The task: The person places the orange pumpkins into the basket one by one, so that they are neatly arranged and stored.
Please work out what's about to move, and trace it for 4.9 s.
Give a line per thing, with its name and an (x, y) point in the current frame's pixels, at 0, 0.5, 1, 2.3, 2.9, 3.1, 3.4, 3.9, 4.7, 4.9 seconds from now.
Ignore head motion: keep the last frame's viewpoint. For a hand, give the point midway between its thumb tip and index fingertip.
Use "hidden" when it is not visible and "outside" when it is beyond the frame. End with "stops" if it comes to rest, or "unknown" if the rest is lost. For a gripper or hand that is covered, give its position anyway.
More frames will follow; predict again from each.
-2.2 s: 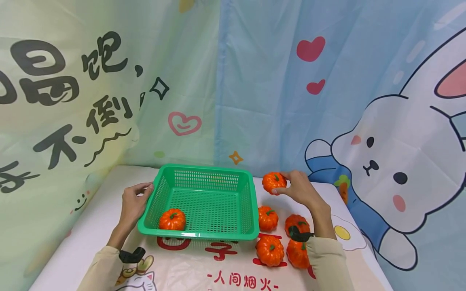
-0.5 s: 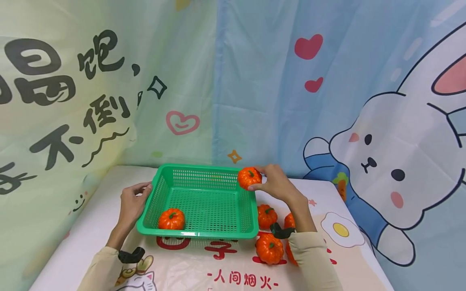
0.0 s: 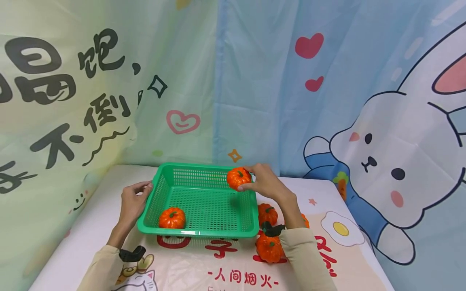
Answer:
small orange pumpkin: (239, 179) (232, 179) (223, 180) (204, 183) (198, 185) (194, 185) (189, 187) (185, 188) (180, 193) (180, 195)
right hand: (244, 179) (236, 180) (230, 180) (210, 184) (203, 186) (201, 189) (196, 190) (192, 191) (187, 193) (186, 194)

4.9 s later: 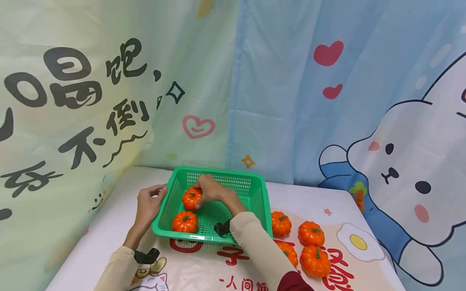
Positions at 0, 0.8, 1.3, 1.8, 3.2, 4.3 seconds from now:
right hand: (199, 198) (197, 199) (199, 201) (205, 200) (233, 187) (283, 197)

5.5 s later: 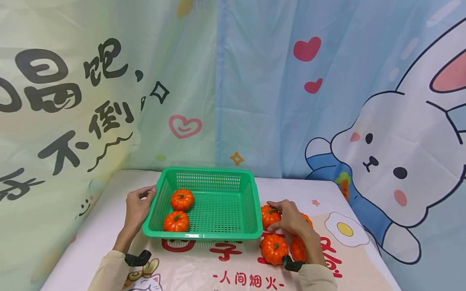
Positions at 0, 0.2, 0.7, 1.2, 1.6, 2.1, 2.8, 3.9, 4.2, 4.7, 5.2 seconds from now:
small orange pumpkin: (271, 217) (271, 217) (271, 216) (271, 216) (271, 212) (272, 210) (274, 209) (276, 205) (276, 203) (272, 201) (267, 202)
right hand: (272, 212) (271, 212) (271, 211) (271, 210) (271, 208) (273, 206) (275, 204) (277, 201) (277, 199) (274, 197) (268, 198)

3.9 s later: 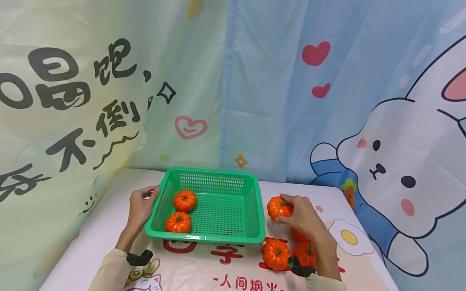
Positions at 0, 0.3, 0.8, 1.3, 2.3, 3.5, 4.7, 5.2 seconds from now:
small orange pumpkin: (280, 209) (279, 207) (275, 206) (270, 206) (255, 206) (231, 217) (213, 222) (209, 223)
right hand: (281, 205) (281, 204) (277, 201) (271, 202) (257, 203) (232, 214) (215, 218) (212, 219)

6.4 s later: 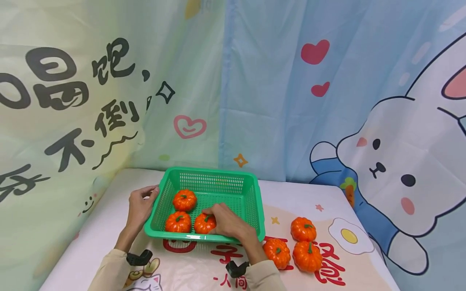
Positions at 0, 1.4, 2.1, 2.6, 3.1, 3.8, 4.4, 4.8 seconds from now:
right hand: (210, 220) (213, 219) (220, 212) (231, 206) (245, 202) (265, 200) (279, 202) (289, 205)

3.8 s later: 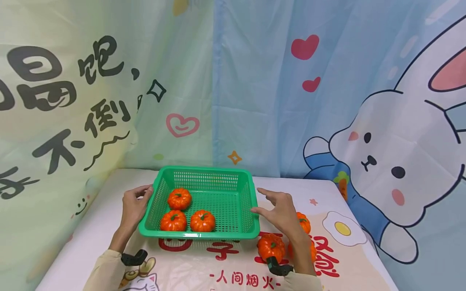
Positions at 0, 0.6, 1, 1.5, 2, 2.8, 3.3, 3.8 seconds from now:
right hand: (259, 197) (273, 198) (283, 201) (290, 206) (296, 211) (298, 215) stops

